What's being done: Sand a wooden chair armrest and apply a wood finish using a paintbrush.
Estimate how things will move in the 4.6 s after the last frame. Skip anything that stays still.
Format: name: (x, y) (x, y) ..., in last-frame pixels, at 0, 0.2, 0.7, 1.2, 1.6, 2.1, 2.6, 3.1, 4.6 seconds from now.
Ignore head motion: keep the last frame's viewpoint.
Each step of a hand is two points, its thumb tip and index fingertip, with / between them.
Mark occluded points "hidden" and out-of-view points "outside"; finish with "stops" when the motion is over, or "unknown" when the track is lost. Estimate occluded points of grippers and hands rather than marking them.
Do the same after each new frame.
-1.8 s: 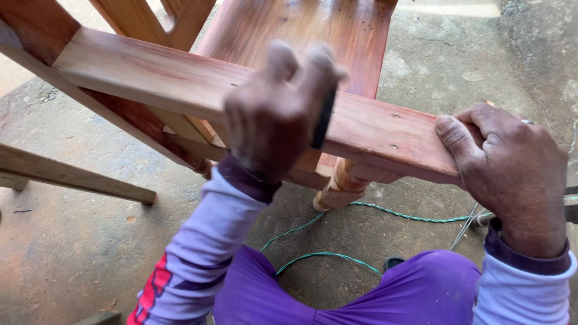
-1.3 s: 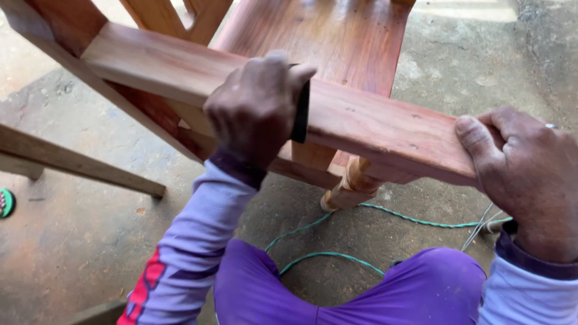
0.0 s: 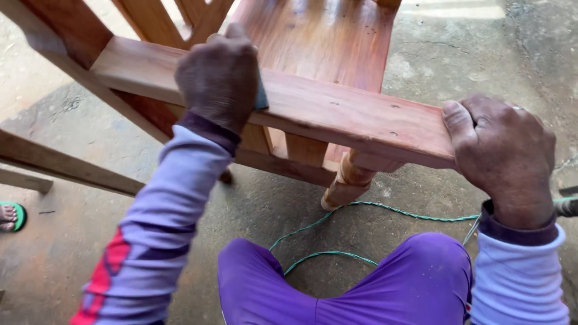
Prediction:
folded dark sandpaper: (259, 93) (281, 103) (345, 132) (328, 124) (340, 116) (255, 228) (272, 214) (341, 134) (315, 138)
left hand: (261, 39)/(256, 45) (368, 80)/(358, 82) (330, 119)/(317, 116) (318, 124)/(311, 110) (288, 108)/(273, 102) (233, 209)/(239, 214) (253, 203)/(256, 189) (312, 129)/(316, 121) (322, 135)/(308, 127)
right hand: (451, 105)/(462, 117) (450, 105)/(460, 116) (451, 107)/(463, 115) (456, 108)/(466, 116) (466, 101)/(468, 118) (360, 158)/(386, 85) (317, 128)/(308, 64) (372, 140)/(369, 67) (365, 142)/(366, 69)

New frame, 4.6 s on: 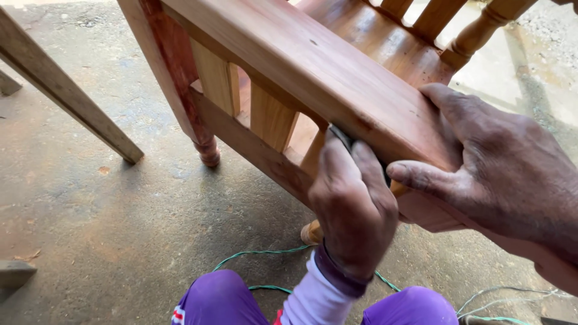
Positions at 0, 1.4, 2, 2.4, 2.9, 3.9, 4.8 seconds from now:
folded dark sandpaper: (345, 140) (370, 156) (376, 164) (380, 169) (385, 177) (365, 159) (379, 156)
left hand: (356, 139)/(340, 124) (341, 126)/(346, 130) (354, 124)/(350, 143) (326, 99)/(330, 118) (333, 100)/(335, 105) (351, 161)/(354, 151) (338, 128)/(353, 139)
right hand: (396, 174)/(429, 91) (408, 140)/(432, 96) (409, 139)/(433, 97) (409, 138)/(428, 98) (419, 141)/(428, 97) (405, 139)/(428, 93) (405, 138)/(427, 90)

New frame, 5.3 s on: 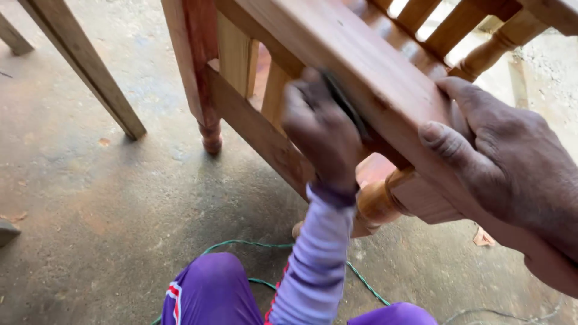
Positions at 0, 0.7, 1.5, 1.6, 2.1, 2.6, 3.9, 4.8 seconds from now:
folded dark sandpaper: (343, 103) (371, 133) (369, 129) (354, 116) (346, 106) (380, 142) (347, 109) (340, 93)
left hand: (310, 72)/(325, 101) (341, 100)/(348, 119) (337, 95)/(347, 114) (320, 82)/(335, 108) (306, 72)/(322, 104) (349, 105)/(355, 128) (306, 66)/(321, 90) (304, 65)/(317, 84)
right hand: (412, 129)/(432, 93) (435, 116)/(435, 90) (422, 111)/(433, 90) (428, 121)/(431, 102) (433, 119)/(427, 97) (429, 117)/(440, 95) (434, 118)/(441, 84) (427, 112)/(424, 88)

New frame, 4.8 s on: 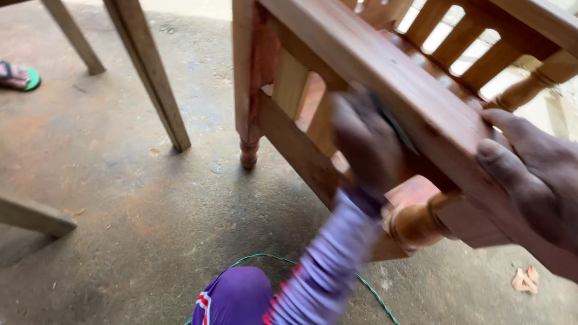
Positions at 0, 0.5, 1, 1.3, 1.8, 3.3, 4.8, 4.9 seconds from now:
folded dark sandpaper: (393, 122) (302, 41) (348, 87) (437, 175) (439, 196) (470, 224) outside outside
left hand: (361, 95)/(369, 112) (272, 22)/(289, 36) (321, 62)/(329, 80) (416, 140)/(410, 150) (422, 163)/(412, 160) (447, 192)/(429, 200) outside outside

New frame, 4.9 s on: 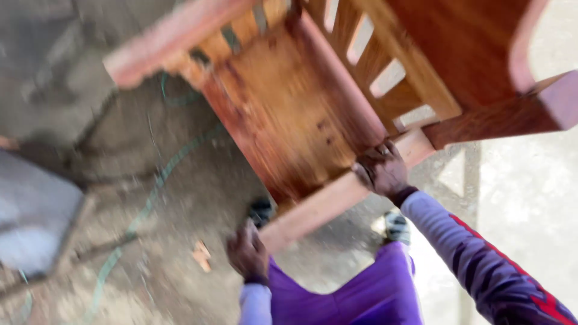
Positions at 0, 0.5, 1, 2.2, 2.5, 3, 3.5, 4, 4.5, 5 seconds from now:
folded dark sandpaper: (250, 229) (240, 238) (307, 257) (371, 192) (372, 203) (390, 189) (419, 168) (420, 172) (423, 169) (429, 168)
left hand: (253, 231)/(248, 221) (236, 240)/(238, 239) (308, 261)/(301, 256) (366, 189)/(371, 200) (370, 195)/(383, 198) (389, 188)/(400, 183) (418, 169)/(422, 166) (423, 171)/(427, 168) (426, 171)/(425, 167) (428, 172)/(429, 166)
right hand: (352, 174)/(356, 168) (371, 191)/(350, 163) (374, 197)/(354, 171) (383, 164)/(388, 150) (422, 194)/(421, 187) (472, 142)/(464, 120) (476, 152)/(467, 126) (472, 143)/(463, 119) (477, 148)/(466, 122) (475, 143)/(466, 120)

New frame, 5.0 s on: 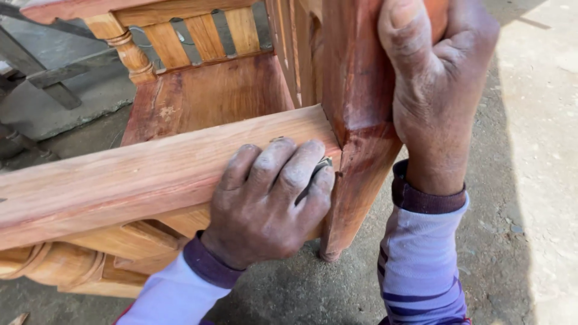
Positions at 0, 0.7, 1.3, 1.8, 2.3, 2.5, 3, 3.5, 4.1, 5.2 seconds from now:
folded dark sandpaper: (319, 169) (234, 204) (217, 199) (168, 205) (195, 196) (252, 192) (204, 209) (338, 166) (300, 166) (342, 157)
left hand: (317, 183)/(319, 163) (247, 201)/(246, 196) (222, 206)/(218, 197) (194, 206)/(190, 202) (215, 202)/(207, 183) (247, 192)/(232, 166) (208, 214)/(188, 185) (328, 172)/(321, 133) (317, 177)/(319, 139) (338, 169)/(325, 125)
right hand: (405, 27)/(399, 24) (446, 36)/(427, 22) unknown

